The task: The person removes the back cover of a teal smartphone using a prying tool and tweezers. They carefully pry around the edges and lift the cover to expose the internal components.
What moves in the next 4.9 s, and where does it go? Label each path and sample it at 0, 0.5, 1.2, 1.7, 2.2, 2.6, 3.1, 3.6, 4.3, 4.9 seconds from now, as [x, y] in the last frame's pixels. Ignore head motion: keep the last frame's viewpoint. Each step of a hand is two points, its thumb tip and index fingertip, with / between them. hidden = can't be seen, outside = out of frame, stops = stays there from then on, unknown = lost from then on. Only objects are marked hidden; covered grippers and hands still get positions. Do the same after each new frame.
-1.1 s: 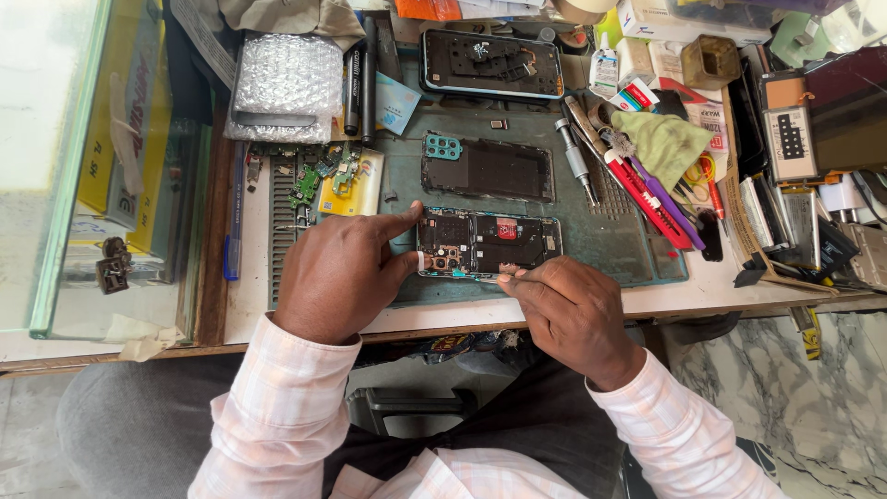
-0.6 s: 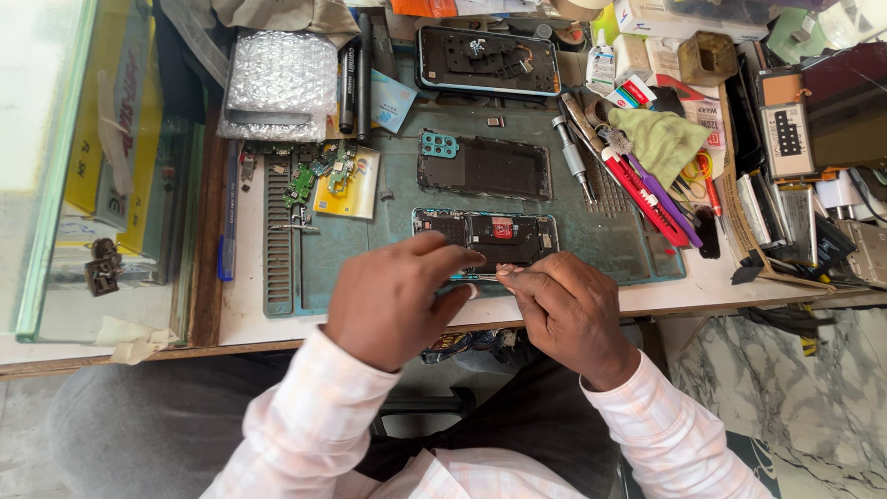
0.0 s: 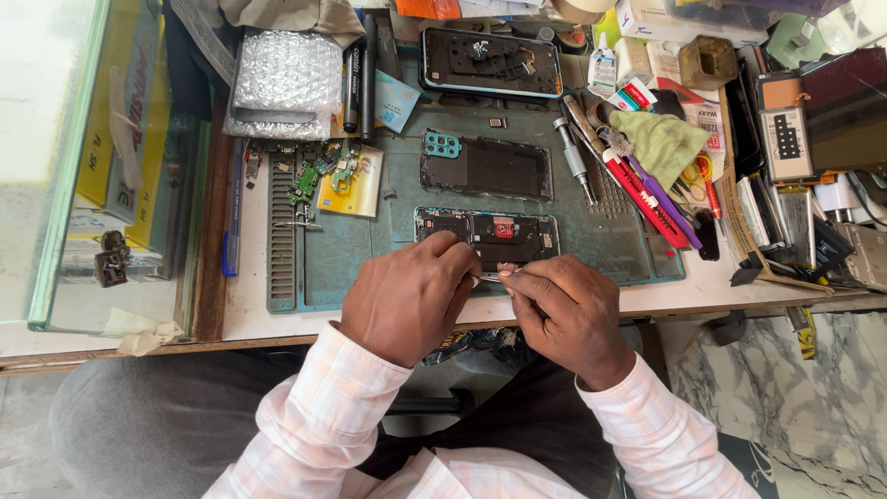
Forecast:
metal tweezers: [495, 279] [501, 281] [521, 292] [525, 284] [511, 288] [510, 286] [488, 281] [479, 281] [466, 280] [481, 280]
left hand: [470, 281]/[463, 273] [463, 280]/[462, 272] [447, 274]/[452, 270] [382, 245]/[392, 237] [392, 234]/[376, 238] [368, 239]/[381, 224] [412, 282]/[412, 188] [414, 288]/[425, 211] stops
right hand: [510, 282]/[508, 276] [508, 287]/[520, 276] [517, 278]/[521, 272] [512, 296]/[525, 266] [502, 300]/[509, 275] [499, 297]/[508, 273] [501, 288]/[502, 277] [493, 289]/[495, 280] [478, 289]/[479, 281] [492, 288]/[495, 273]

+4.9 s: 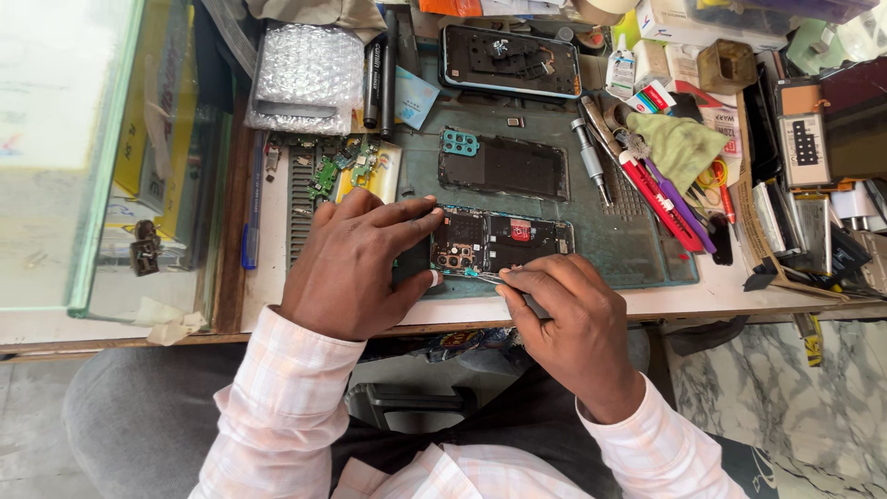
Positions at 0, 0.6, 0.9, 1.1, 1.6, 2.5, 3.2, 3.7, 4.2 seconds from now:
left hand: [427, 286]/[437, 215] [427, 284]/[437, 217] [426, 283]/[436, 222] [424, 283]/[434, 224] [430, 283]/[438, 216] [464, 269]/[466, 263] [470, 280]/[468, 272] stops

